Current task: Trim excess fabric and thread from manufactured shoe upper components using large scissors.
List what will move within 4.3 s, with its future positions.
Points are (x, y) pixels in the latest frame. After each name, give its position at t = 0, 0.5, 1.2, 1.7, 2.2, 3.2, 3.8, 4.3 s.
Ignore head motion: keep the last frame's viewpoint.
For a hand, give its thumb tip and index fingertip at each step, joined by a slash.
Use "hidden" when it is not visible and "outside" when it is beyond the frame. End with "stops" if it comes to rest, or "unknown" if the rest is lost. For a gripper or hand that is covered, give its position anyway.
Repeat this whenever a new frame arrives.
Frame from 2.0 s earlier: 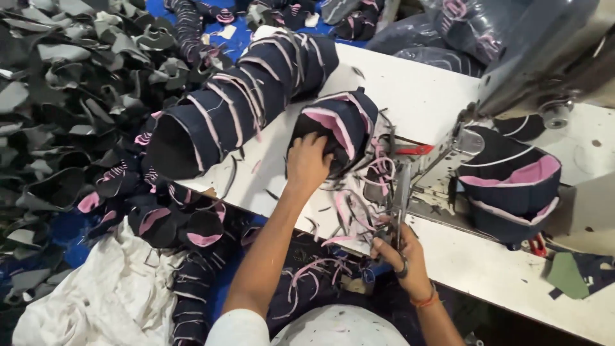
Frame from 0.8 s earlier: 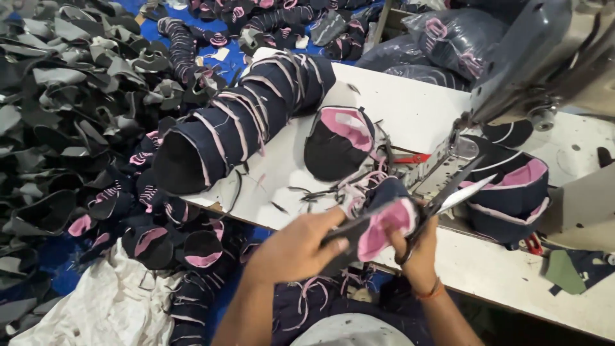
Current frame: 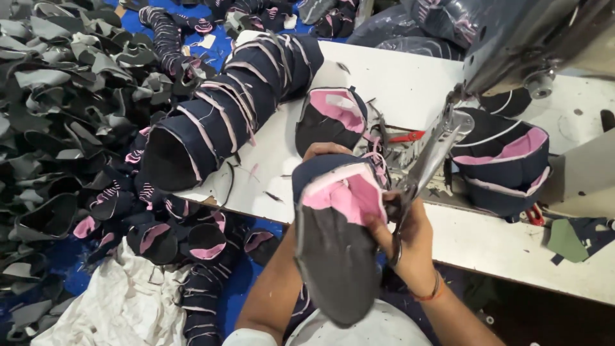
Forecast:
large metal scissors: (411, 187) (408, 252) (372, 276) (376, 279) (386, 282) (383, 291) (394, 288) (389, 280)
navy shoe upper with pink lining: (338, 231) (286, 209) (287, 217) (282, 225) (284, 246) (272, 262) (279, 266) (282, 260)
left hand: (355, 184)/(361, 163) (268, 151)/(277, 133) (304, 147)/(314, 134) (320, 165)/(332, 160) (323, 183)/(340, 174) (313, 185)/(341, 186) (325, 204)/(350, 201) (343, 220)/(369, 216)
right hand: (367, 218)/(385, 198) (384, 302)/(377, 266) (383, 319)/(364, 296) (386, 320)/(369, 300) (386, 321)/(372, 296) (408, 337)/(374, 323) (414, 323)/(371, 299) (433, 319)/(376, 312)

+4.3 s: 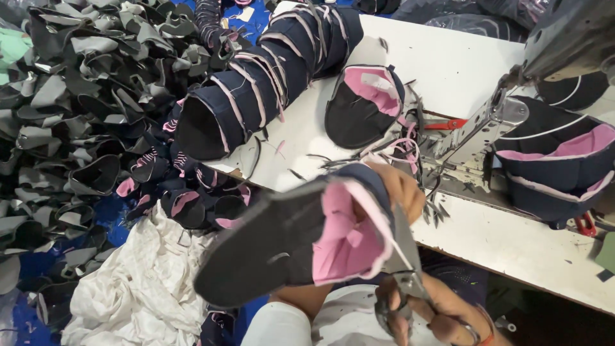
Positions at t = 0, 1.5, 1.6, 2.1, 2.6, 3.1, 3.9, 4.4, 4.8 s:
large metal scissors: (408, 274) (429, 209) (433, 198) (449, 185) (532, 184) (522, 170) (477, 198) (443, 222) (443, 223)
navy shoe upper with pink lining: (303, 235) (352, 146) (357, 143) (380, 125) (455, 132) (427, 185) (417, 155) (400, 144) (398, 146)
left hand: (370, 206)/(397, 205) (391, 159)/(422, 163) (402, 141)/(435, 143) (401, 133)/(432, 128) (404, 109)/(407, 87) (394, 140)/(392, 107) (421, 149)/(400, 105) (403, 134)/(379, 84) (405, 140)/(377, 107)
right hand: (450, 321)/(390, 302) (462, 251)/(413, 234) (464, 232)/(421, 223) (498, 219)/(433, 210) (503, 218)/(497, 196) (451, 205)/(470, 177) (474, 259)/(438, 198) (428, 255)/(419, 239) (432, 254)/(424, 229)

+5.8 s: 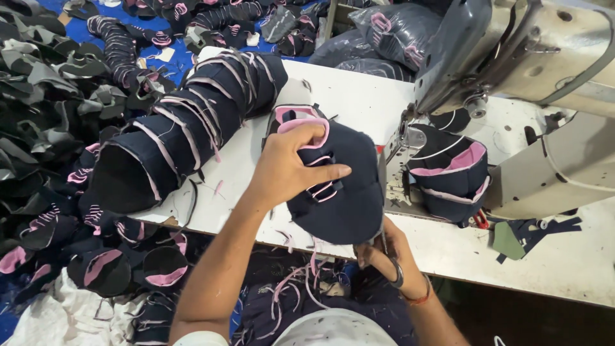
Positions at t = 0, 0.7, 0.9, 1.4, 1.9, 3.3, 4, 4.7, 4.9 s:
navy shoe upper with pink lining: (338, 181) (346, 177) (345, 177) (343, 184) (339, 158) (320, 175) (321, 181) (339, 187) (339, 189)
left hand: (345, 170)/(321, 136) (341, 177)/(317, 149) (341, 177)/(315, 148) (339, 186)/(333, 164) (331, 166)/(320, 124) (314, 188)/(306, 144) (313, 193)/(311, 145) (316, 196)/(310, 179) (316, 202)/(308, 189)
right hand: (363, 246)/(358, 227) (370, 249)/(364, 230) (368, 247)/(362, 233) (363, 246)/(360, 217) (355, 259)/(356, 231) (372, 273)/(372, 258) (366, 272)/(371, 263) (365, 259)/(366, 243) (364, 262)/(366, 246)

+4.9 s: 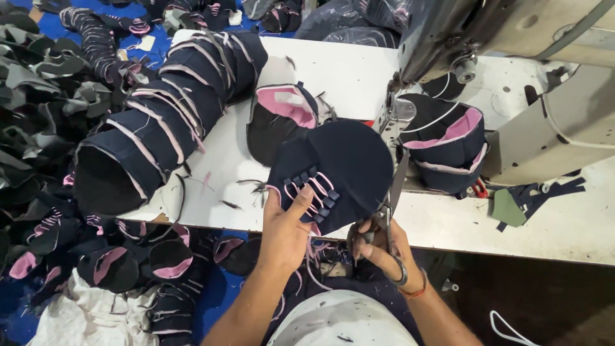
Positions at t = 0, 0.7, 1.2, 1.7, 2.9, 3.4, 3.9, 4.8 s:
large metal scissors: (386, 216) (371, 228) (370, 223) (374, 219) (376, 198) (379, 203) (366, 203) (391, 152)
navy shoe upper with pink lining: (334, 173) (329, 171) (326, 174) (320, 177) (286, 263) (134, 304) (156, 261) (156, 261)
navy shoe upper with pink lining: (281, 117) (281, 117) (281, 117) (281, 117) (281, 117) (281, 117) (284, 121) (328, 215)
left hand: (308, 190)/(300, 176) (306, 192)/(304, 175) (306, 195)/(302, 182) (305, 201)/(293, 185) (267, 270)/(251, 244) (91, 301)/(72, 300) (270, 142)/(230, 120) (295, 179)/(312, 150)
right hand: (363, 247)/(365, 230) (348, 251)/(358, 225) (351, 235)/(364, 232) (352, 237)/(360, 227) (362, 222)/(366, 215) (363, 219)/(364, 212) (353, 227)/(353, 219) (352, 195)/(362, 175)

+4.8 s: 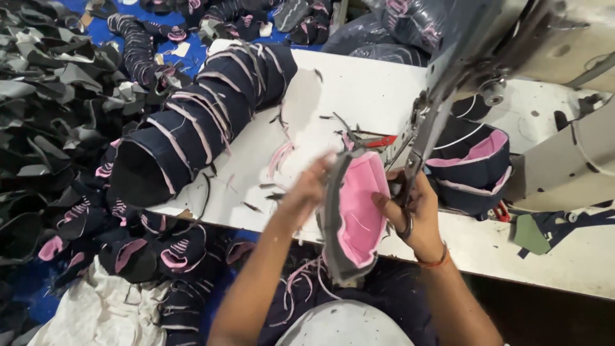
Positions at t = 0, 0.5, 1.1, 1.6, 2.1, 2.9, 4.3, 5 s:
large metal scissors: (417, 159) (431, 152) (407, 185) (378, 243) (359, 233) (361, 239) (367, 242) (364, 246)
navy shoe upper with pink lining: (354, 211) (379, 201) (332, 202) (276, 149) (276, 164) (283, 172) (294, 179) (283, 171)
left hand: (322, 178)/(339, 153) (353, 192)/(373, 156) (348, 155)/(356, 139) (307, 103)/(337, 105) (305, 104)/(317, 92) (317, 122)/(335, 106) (339, 141)/(362, 142) (335, 146)/(357, 158)
right hand: (376, 198)/(387, 180) (392, 181)/(406, 164) (367, 210)/(380, 195) (371, 288)/(352, 251) (379, 268)/(352, 261) (360, 274)/(353, 262) (369, 278)/(361, 268) (385, 283)/(352, 269)

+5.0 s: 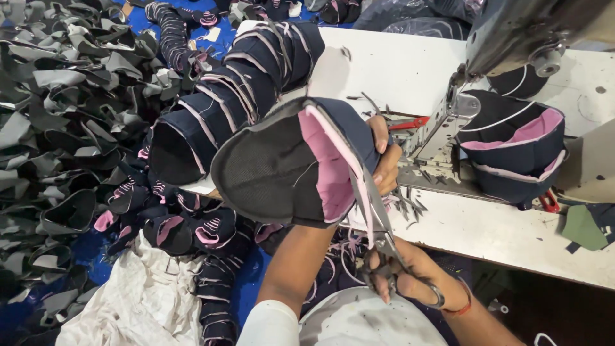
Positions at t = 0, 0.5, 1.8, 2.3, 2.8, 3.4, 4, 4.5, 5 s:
large metal scissors: (384, 240) (379, 242) (380, 250) (396, 237) (408, 242) (390, 269) (401, 266) (401, 269) (404, 256)
navy shoe upper with pink lining: (298, 163) (296, 168) (299, 187) (305, 203) (326, 186) (289, 177) (292, 185) (289, 183) (302, 193)
left hand: (354, 137)/(378, 150) (353, 144)/(373, 154) (351, 178)/(379, 185) (352, 155)/(406, 172) (358, 163)/(363, 150) (344, 162)/(369, 167) (343, 175)/(377, 179) (347, 171)/(370, 173) (349, 173)/(368, 173)
right hand: (406, 280)/(372, 263) (415, 278)/(368, 262) (407, 289)/(369, 272) (388, 272)/(389, 263) (398, 277)/(399, 267) (405, 306)/(386, 295) (430, 302)/(394, 298) (420, 308)/(391, 298) (411, 293)/(397, 279)

